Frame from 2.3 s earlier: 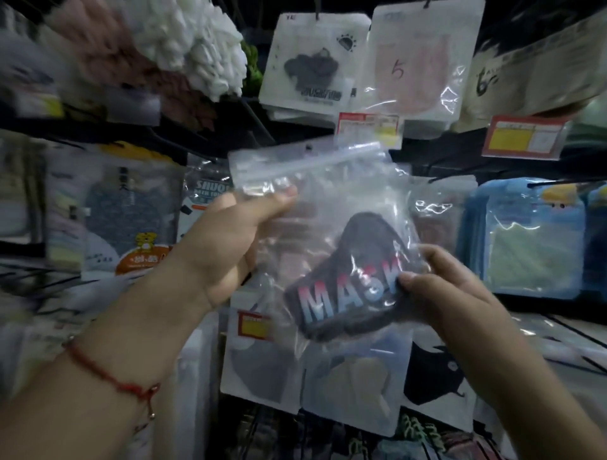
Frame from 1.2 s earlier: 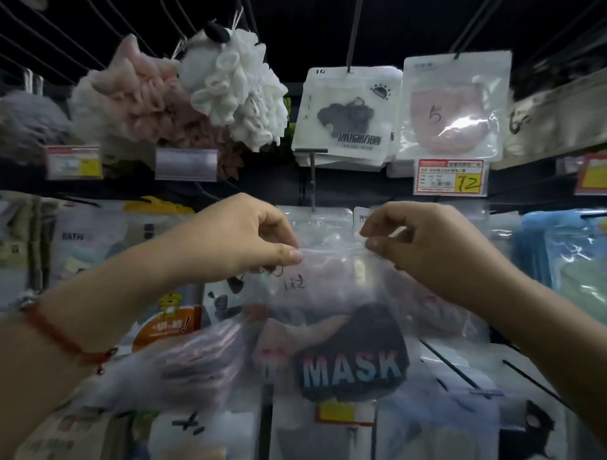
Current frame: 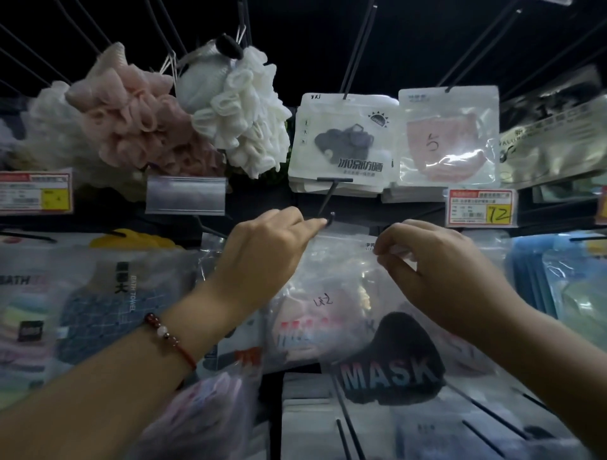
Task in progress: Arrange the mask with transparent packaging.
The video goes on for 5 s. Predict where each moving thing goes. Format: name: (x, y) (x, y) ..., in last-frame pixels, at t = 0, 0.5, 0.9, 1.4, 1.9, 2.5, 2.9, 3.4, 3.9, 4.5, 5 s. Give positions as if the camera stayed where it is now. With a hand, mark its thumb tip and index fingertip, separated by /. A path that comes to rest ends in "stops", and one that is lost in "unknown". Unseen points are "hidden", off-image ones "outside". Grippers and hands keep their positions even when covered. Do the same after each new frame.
black mask in clear bag: (394, 332) (387, 331) (345, 330) (334, 298) (326, 310) (338, 299) (338, 299) (338, 299) (338, 299) (338, 299) hidden
pink mask in clear bag: hidden hidden (442, 305) (442, 305) (442, 305) (442, 305) (442, 305) (442, 305) (462, 306) (563, 327) (480, 376)
pink mask in clear bag: hidden hidden hidden hidden hidden hidden hidden hidden (448, 302) (535, 309) (472, 361)
left hand: (314, 232)/(319, 222) (275, 263)/(306, 228) (330, 256)/(340, 220) (316, 228)/(324, 205) (312, 239)/(317, 216) (455, 449)/(404, 357) (449, 388)/(411, 329) (435, 368)/(371, 311) (435, 369)/(402, 339) (540, 408)/(483, 357) (422, 253)/(406, 240)
right hand: (383, 253)/(374, 252) (389, 253)/(380, 249) (375, 247)/(369, 243) (364, 290)/(361, 247) (363, 336)/(362, 292) (463, 431)/(466, 361) (497, 403)/(503, 339) (478, 369)/(473, 334) (511, 378)/(518, 340) outside (595, 432)/(538, 393)

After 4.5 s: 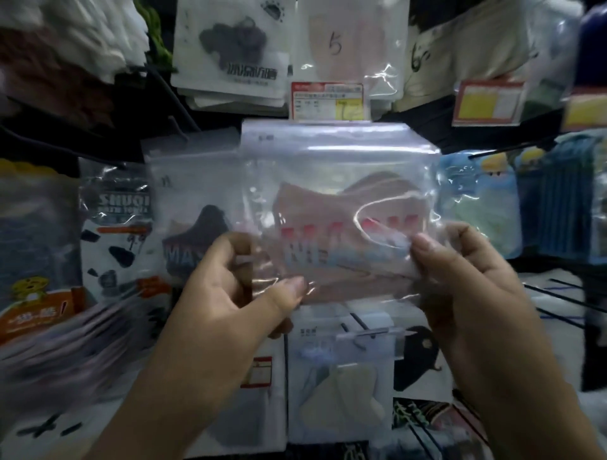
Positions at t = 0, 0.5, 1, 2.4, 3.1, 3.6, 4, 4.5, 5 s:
pink mask in clear bag: (343, 218) (253, 269) (173, 279) (205, 258) (214, 247) (171, 241) (175, 219) (200, 223) (187, 219)
pink mask in clear bag: (349, 209) (263, 258) (176, 264) (145, 204) (162, 222) hidden hidden hidden hidden
left hand: (301, 293)/(283, 255) (195, 143)/(210, 136) (156, 175)/(153, 173) (131, 120)/(166, 103) (134, 146)/(170, 117) (141, 175)/(154, 141) (133, 133)/(167, 101) (162, 164)/(177, 125) (268, 264)/(262, 214)
right hand: (423, 255)/(419, 252) (327, 308)/(335, 285) (187, 199)/(194, 104) (214, 183)/(208, 184) (223, 175)/(220, 172) (190, 155)/(185, 148) (213, 179)/(202, 126) (209, 215)/(200, 149) (301, 268)/(310, 211)

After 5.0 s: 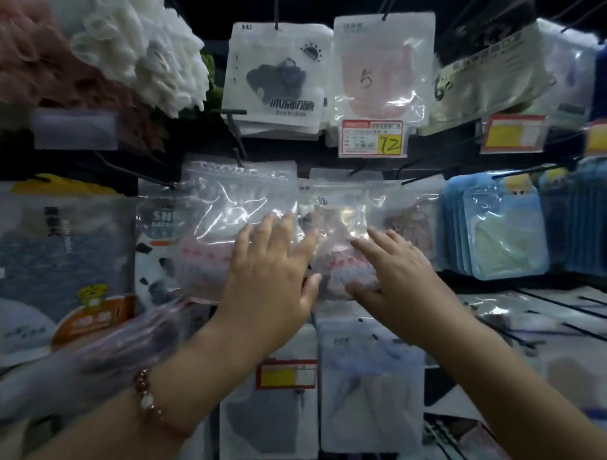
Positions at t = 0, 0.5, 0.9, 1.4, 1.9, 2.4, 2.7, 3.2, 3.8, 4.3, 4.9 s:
pink mask with straps in clear bag: (343, 242) (355, 242) (378, 237) (415, 273) (291, 258) (245, 229) (238, 237) (237, 232) (230, 230) stops
pink mask in clear bag: hidden hidden hidden hidden hidden hidden hidden hidden (100, 341) (113, 334) (97, 332)
left hand: (313, 274)/(306, 230) (338, 252)/(330, 207) (333, 248)/(337, 207) (372, 218)/(363, 136) (238, 182)/(261, 165) (209, 148)/(227, 138) (202, 157)/(224, 150) (190, 277)/(194, 239) (79, 360)/(99, 318) (101, 347)/(118, 333) (88, 351)/(103, 330)
right hand: (342, 279)/(349, 227) (382, 239)/(379, 232) (407, 207)/(395, 202) (427, 158)/(425, 159) (300, 171)/(304, 164) (257, 133)/(253, 133) (255, 152)/(243, 152) (219, 256)/(224, 196) (134, 355)/(157, 306) (128, 346)/(149, 319) (107, 344)/(113, 309)

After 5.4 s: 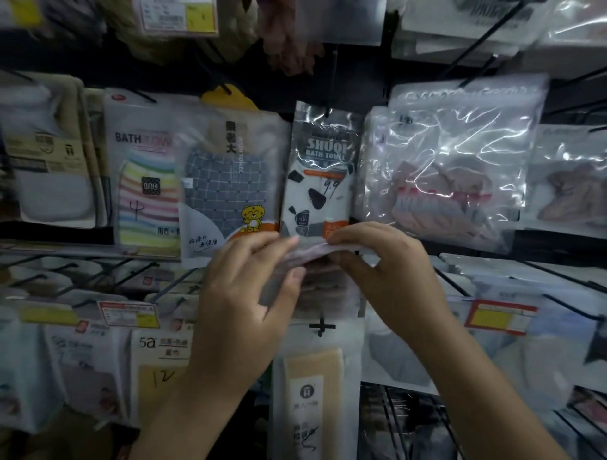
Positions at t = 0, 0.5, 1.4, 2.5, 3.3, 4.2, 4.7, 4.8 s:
pink mask in clear bag: (313, 252) (287, 279) (416, 251) (561, 203) (502, 214) (480, 184) (468, 163) (464, 162)
pink mask in clear bag: (313, 256) (291, 276) (412, 243) (462, 166) (450, 167) hidden hidden hidden
left hand: (292, 266)/(288, 237) (255, 249)/(296, 255) (395, 186)/(389, 173) (491, 73)/(500, 48) (458, 92)/(460, 75) (481, 84)/(495, 77) (485, 52)/(505, 40) (485, 52)/(502, 41)
right hand: (337, 252)/(329, 237) (318, 330)/(308, 315) (451, 184)/(470, 161) (599, 104)/(567, 82) (515, 136)/(500, 112) (542, 87)/(538, 52) (499, 140)/(509, 65) (497, 141)/(506, 68)

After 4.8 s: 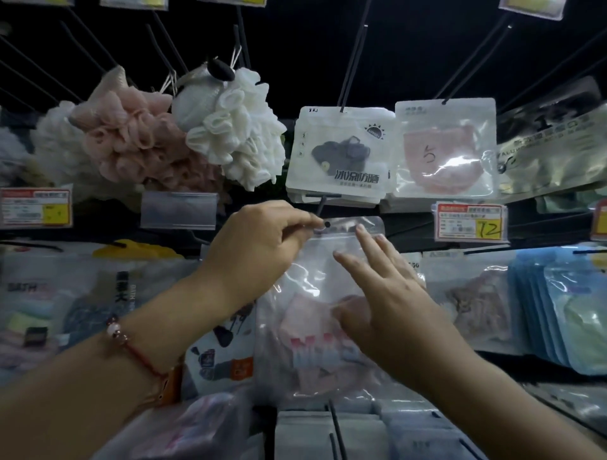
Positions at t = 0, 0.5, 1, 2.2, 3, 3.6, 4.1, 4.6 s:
folded pink mask in clear bag: hidden hidden (208, 451) (134, 459) outside outside outside outside
dark gray mask in clear bag: hidden hidden hidden hidden outside outside outside (333, 446)
left hand: (311, 226)/(323, 218) (284, 297)/(287, 264) outside/(201, 396) outside/(116, 453) outside outside (243, 401)/(261, 397) (311, 331)/(313, 329)
right hand: (333, 300)/(328, 240) (321, 357)/(318, 291) outside/(267, 405) outside/(150, 453) outside outside outside (351, 363)/(359, 288)

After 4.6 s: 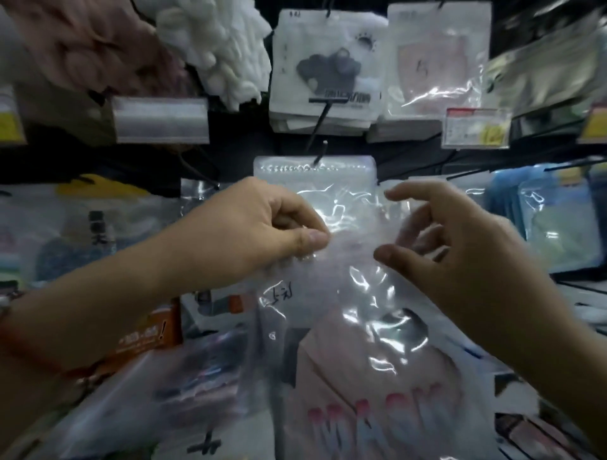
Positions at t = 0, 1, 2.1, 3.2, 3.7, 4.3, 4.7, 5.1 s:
folded pink mask in clear bag: (375, 356) (399, 287) (354, 262) (308, 240) (329, 230) (328, 238) stops
dark gray mask in clear bag: (358, 337) (343, 221) (338, 225) hidden hidden hidden hidden hidden
mask in clear zip bag: (180, 384) (180, 384) (180, 384) (180, 384) (180, 384) (180, 384) (201, 370) (195, 371)
left hand: (330, 239)/(330, 238) (320, 143)/(321, 126) (288, 178)/(312, 156) (306, 165)/(323, 129) (258, 336)/(247, 293) (181, 409)/(184, 350) (161, 407)/(179, 379) (143, 403)/(157, 384)
right hand: (376, 260)/(381, 190) (401, 222)/(400, 205) (361, 202)/(359, 189) (346, 243)/(337, 189) (300, 347)/(297, 285) (223, 394)/(225, 325) (236, 396)/(229, 384) (211, 396)/(214, 373)

